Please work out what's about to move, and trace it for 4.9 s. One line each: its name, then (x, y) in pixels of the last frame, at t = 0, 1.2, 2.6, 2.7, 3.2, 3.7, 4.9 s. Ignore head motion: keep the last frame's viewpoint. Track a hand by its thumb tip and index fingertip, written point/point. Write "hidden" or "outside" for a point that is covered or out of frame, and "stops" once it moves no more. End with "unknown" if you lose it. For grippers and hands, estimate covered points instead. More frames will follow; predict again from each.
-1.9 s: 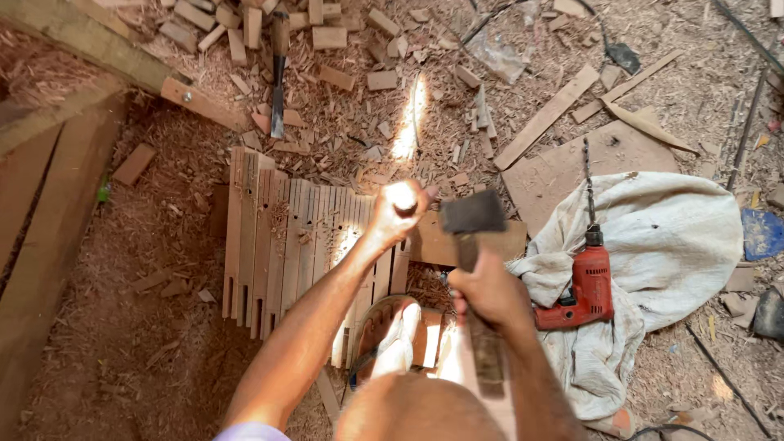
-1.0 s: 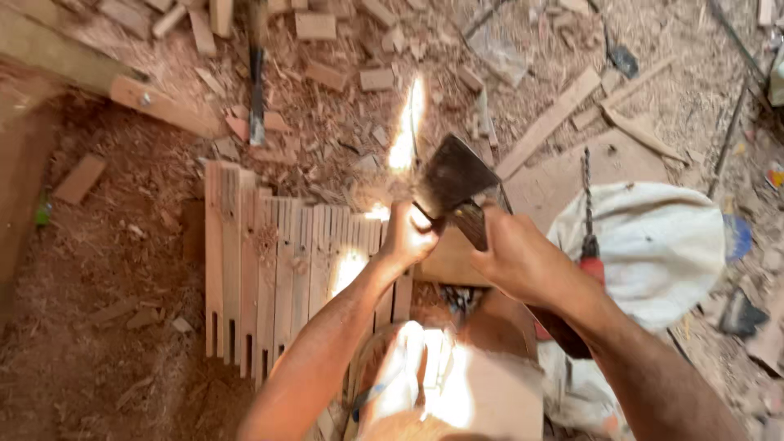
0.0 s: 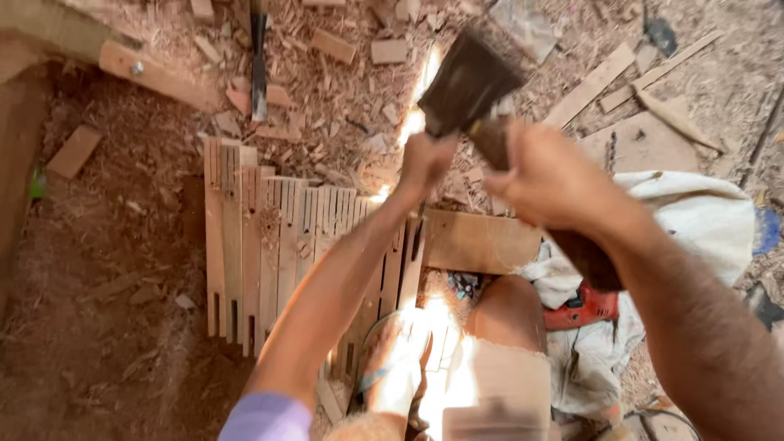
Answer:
axe with wooden handle: (484, 123) (513, 256) (501, 288) (511, 283) (427, 287) (442, 240) (484, 327)
narrow chisel with dark handle: (432, 135) (428, 143) (398, 259) (408, 261) hidden hidden (415, 276)
left hand: (461, 137)/(461, 149) (442, 141)/(442, 164) (429, 231)/(419, 254) (443, 231)/(433, 255) (446, 246)/(429, 262) (449, 218)/(430, 235) (444, 266)/(423, 283)
right hand: (496, 186)/(505, 162) (484, 288)/(492, 284) (473, 317)/(484, 302) (479, 315)/(491, 302) (462, 317)/(474, 279) (468, 273)/(477, 258) (466, 367)/(465, 357)

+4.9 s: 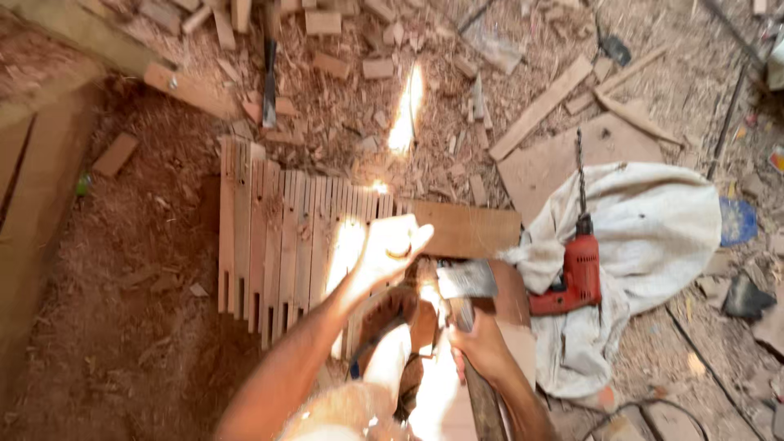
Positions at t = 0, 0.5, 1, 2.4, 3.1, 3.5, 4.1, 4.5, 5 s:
axe with wooden handle: (464, 298) (425, 250) (470, 315) (449, 262) (470, 265) (498, 252) (515, 244) (442, 228) (440, 215)
narrow chisel with dark handle: (398, 245) (400, 254) (410, 250) (313, 209) stops
wide chisel with light wooden handle: (271, 39) (271, 39) (271, 39) (267, 29) (312, 155) (384, 220) (388, 220) (386, 217) hidden
left hand: (425, 239)/(407, 255) (427, 241)/(425, 235) (437, 236)/(410, 246) (278, 76)/(259, 53) (380, 158)/(371, 149) (434, 202)/(419, 213) (434, 199)/(418, 208) (438, 203)/(431, 202) (459, 224)/(447, 219)
right hand: (449, 334)/(448, 327) (443, 287)/(456, 268) (455, 348)/(454, 347) (431, 283)/(434, 282) (451, 281)/(456, 274) (469, 282)/(476, 270) (470, 287)/(482, 274) (427, 272)/(433, 258) (437, 264)/(441, 242)

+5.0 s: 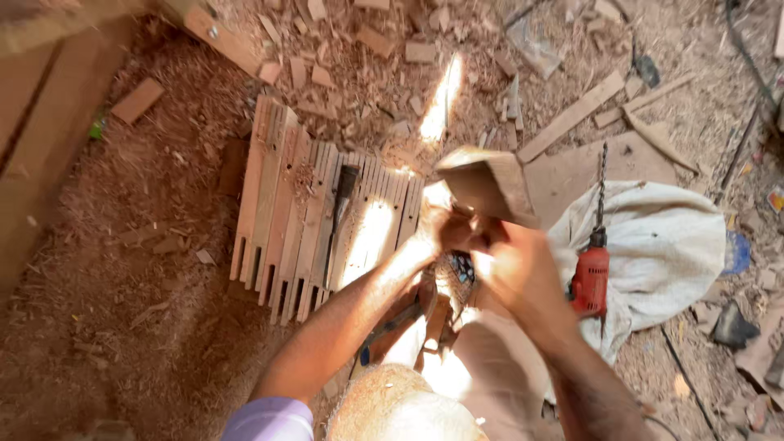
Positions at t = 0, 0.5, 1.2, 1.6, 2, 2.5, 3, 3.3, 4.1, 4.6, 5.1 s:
axe with wooden handle: (486, 206) (481, 201) (539, 214) (492, 200) (499, 217) (568, 220) (512, 205) (537, 207) (478, 211) (571, 217) (513, 211)
wide chisel with light wooden handle: hidden hidden (464, 188) (465, 207) (466, 226) (471, 186) (465, 148) (463, 177) (469, 175) (474, 174) (476, 181)
left hand: (487, 220)/(475, 214) (482, 213)/(483, 199) (488, 194)/(492, 177) (485, 199)/(490, 196) (481, 230)/(488, 211) (487, 193)/(474, 193) (487, 180)/(480, 179) (478, 191)/(470, 189) (483, 223)/(485, 214) (492, 179)/(475, 183) (494, 199)/(490, 189)
right hand: (477, 254)/(483, 233) (477, 242)/(488, 232) (516, 253)/(527, 238) (481, 246)/(483, 224) (487, 254)/(492, 242) (523, 254)/(530, 244) (497, 246)/(508, 260) (511, 243)/(521, 245) (484, 260)/(490, 250) (512, 250)/(526, 273) (493, 249)/(501, 258)

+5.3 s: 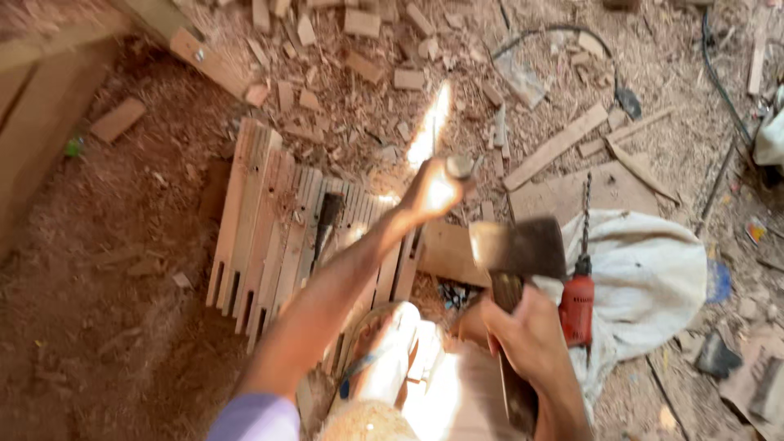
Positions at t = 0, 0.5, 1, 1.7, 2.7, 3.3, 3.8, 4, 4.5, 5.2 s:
axe with wooden handle: (512, 267) (530, 300) (545, 299) (482, 254) (590, 292) (492, 288) (458, 286) (456, 284) (455, 278) (448, 287)
narrow chisel with dark handle: (330, 212) (330, 212) (330, 212) (330, 212) (330, 212) (330, 212) (330, 212) (324, 213) (413, 121) (442, 142)
wide chisel with light wooden handle: (457, 170) (463, 214) (454, 241) (421, 178) (449, 240) (346, 181) (276, 179) (281, 206) stops
left hand: (478, 179)/(469, 172) (495, 224)/(477, 203) (482, 234)/(464, 236) (440, 182)/(439, 194) (459, 236)/(446, 239) (374, 168)/(365, 182) (322, 196)/(283, 183) (329, 224)/(306, 209) (439, 128)/(433, 141) (467, 139)/(451, 161)
right hand: (486, 303)/(491, 316) (497, 325)/(504, 333) (505, 322)/(510, 338) (471, 290)/(485, 296) (521, 307)/(521, 299) (467, 314)/(472, 311) (440, 302)/(443, 297) (436, 302)/(442, 297) (435, 294)/(439, 295) (428, 303)/(429, 303)

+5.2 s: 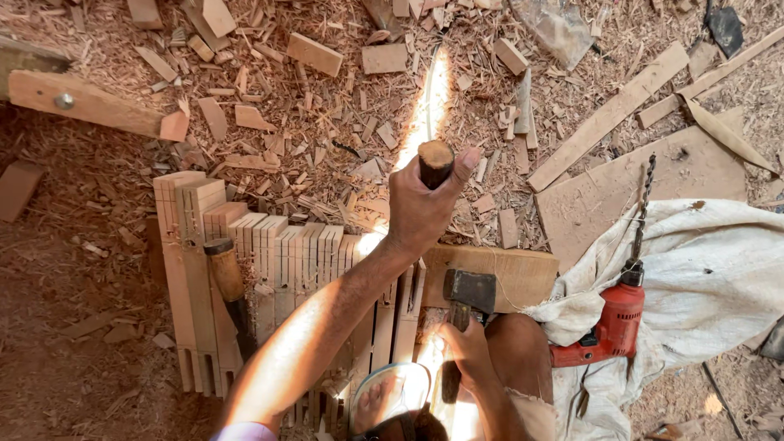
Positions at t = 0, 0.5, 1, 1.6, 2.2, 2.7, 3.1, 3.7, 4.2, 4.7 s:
axe with wooden handle: (463, 305) (465, 304) (465, 306) (465, 305) (465, 304) (468, 299) (462, 294) (466, 299) (552, 331) outside
narrow chisel with dark handle: (435, 167) (452, 172) (454, 178) (460, 179) (429, 198) (435, 255) (414, 317) (403, 279) (436, 275) (440, 259)
left hand: (470, 164)/(450, 186) (479, 169)/(465, 163) (485, 172)/(473, 176) (488, 174)/(475, 185) (463, 182)/(458, 205) (456, 233)/(450, 253) (428, 285)/(422, 300) (457, 258)/(457, 258) (470, 253)/(454, 270) (473, 241)/(458, 259)
right hand: (440, 327)/(442, 327) (440, 327)/(438, 325) (441, 328)/(442, 325) (442, 329)/(448, 329) (439, 325)/(441, 327) (442, 323)/(444, 321) (442, 318)/(445, 317) (446, 317)/(447, 317) (512, 356)/(522, 348) outside

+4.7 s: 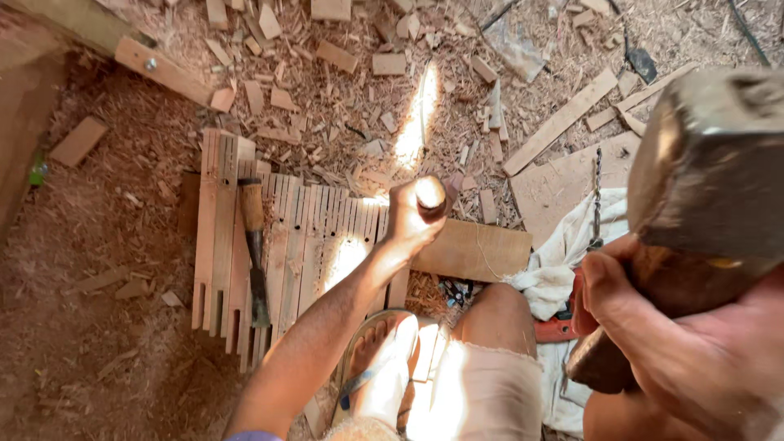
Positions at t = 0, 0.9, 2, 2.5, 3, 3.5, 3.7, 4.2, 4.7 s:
axe with wooden handle: (698, 233) (619, 38) (457, 131) (523, 171) (520, 328) (575, 263) (670, 138) (513, 61) (491, 55)
narrow chisel with dark handle: (430, 200) (431, 152) (424, 166) (421, 182) (402, 200) (427, 200) (426, 173) (423, 139) (419, 134)
left hand: (456, 184)/(444, 201) (457, 147)/(445, 166) (438, 167)/(434, 176) (443, 175)/(439, 197) (441, 181)/(431, 205) (448, 184)/(442, 199) (447, 163)/(442, 178) (442, 137)/(437, 153) (435, 134)/(429, 149)
right hand: (596, 272)/(597, 278) (518, 114)/(521, 141) (460, 178)/(470, 175) (508, 216)/(512, 227) (500, 361)/(507, 362) (539, 307)/(551, 310) (572, 210)/(580, 207) (497, 128)/(508, 139) (488, 123)/(502, 133)

